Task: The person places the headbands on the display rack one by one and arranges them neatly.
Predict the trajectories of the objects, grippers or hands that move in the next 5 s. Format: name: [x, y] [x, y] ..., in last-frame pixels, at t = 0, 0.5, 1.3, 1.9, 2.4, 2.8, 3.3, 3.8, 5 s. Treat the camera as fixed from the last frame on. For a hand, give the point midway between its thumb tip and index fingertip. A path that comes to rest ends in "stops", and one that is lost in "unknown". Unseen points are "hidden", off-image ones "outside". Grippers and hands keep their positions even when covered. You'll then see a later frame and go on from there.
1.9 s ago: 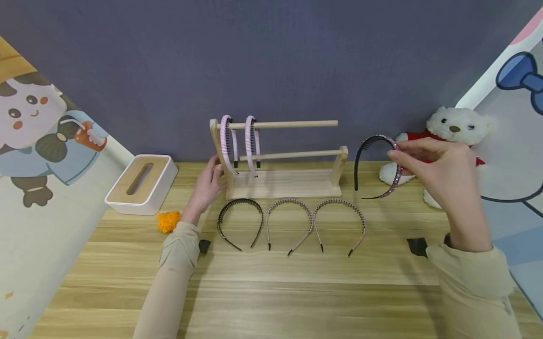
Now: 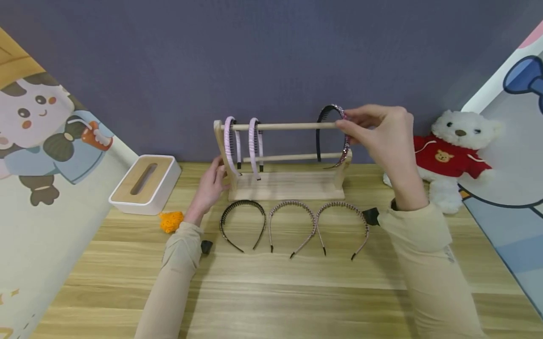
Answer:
black headband with pink glitter: [333, 137] [317, 134] [288, 130] [281, 134] [278, 142] stops
right hand: [343, 117] [325, 117] [289, 117] [279, 124] [275, 132] [274, 131] [278, 127] [288, 126] [348, 174]

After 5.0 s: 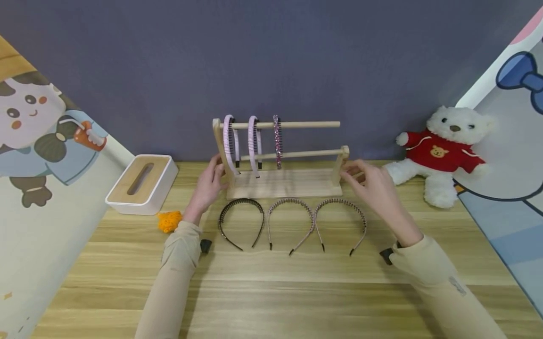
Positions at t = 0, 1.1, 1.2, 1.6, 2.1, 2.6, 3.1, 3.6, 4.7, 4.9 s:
thin pink beaded headband: [340, 225] [340, 225] [341, 225] [341, 225] [341, 223] [343, 222] [344, 220] [346, 216] [352, 199] [353, 196]
right hand: [346, 171] [359, 209] [359, 211] [358, 212] [360, 212] [362, 209] [364, 207] [366, 203] [376, 187] [377, 184]

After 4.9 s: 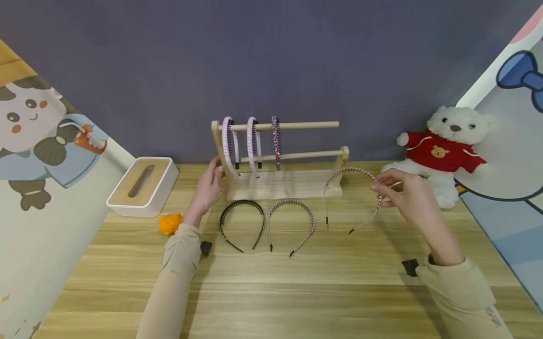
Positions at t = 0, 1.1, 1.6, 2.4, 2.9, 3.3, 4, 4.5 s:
thin pink beaded headband: [352, 198] [356, 179] [362, 166] [356, 146] [348, 136] [337, 129] [309, 127] [299, 134]
right hand: [377, 185] [385, 169] [387, 154] [377, 136] [367, 129] [355, 124] [321, 121] [305, 129]

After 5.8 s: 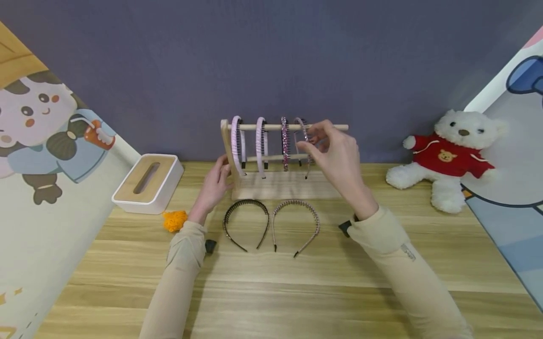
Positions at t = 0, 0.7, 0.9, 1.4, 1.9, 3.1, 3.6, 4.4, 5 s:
thin pink beaded headband: [296, 227] [296, 227] [296, 227] [296, 227] [296, 227] [299, 227] [305, 225] [315, 221] [327, 217]
right hand: [306, 138] [330, 146] [329, 164] [320, 189] [315, 204] [317, 210] [323, 207] [334, 203] [344, 199]

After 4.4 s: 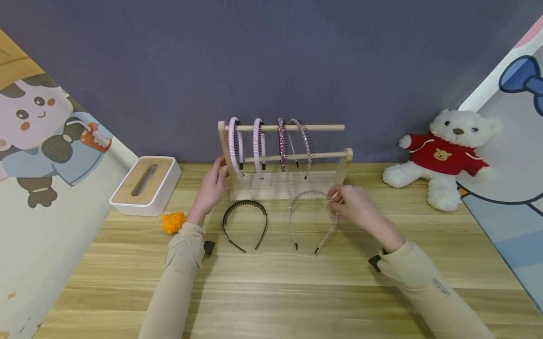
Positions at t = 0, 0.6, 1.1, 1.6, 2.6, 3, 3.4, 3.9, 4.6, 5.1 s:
thin pink beaded headband: [313, 220] [324, 217] [331, 212] [338, 204] [348, 184] [351, 177] [354, 170] [356, 157] [355, 144] [349, 138]
right hand: [331, 203] [342, 199] [349, 196] [355, 189] [367, 175] [370, 169] [376, 162] [376, 151] [374, 140] [368, 133]

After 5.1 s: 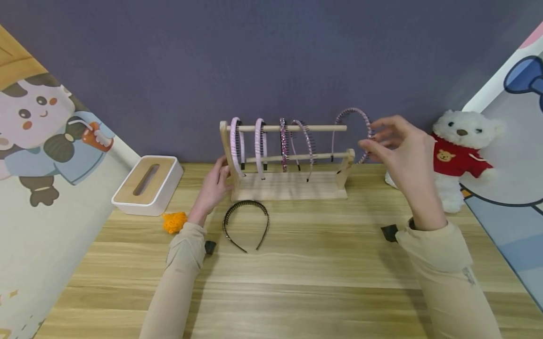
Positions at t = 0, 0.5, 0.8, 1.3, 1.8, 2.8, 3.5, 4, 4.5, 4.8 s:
thin pink beaded headband: [352, 138] [342, 131] [335, 130] [323, 138] [318, 146] stops
right hand: [371, 133] [359, 126] [349, 123] [335, 132] [324, 141] [328, 153] [280, 202] [265, 203] [261, 205] [261, 206]

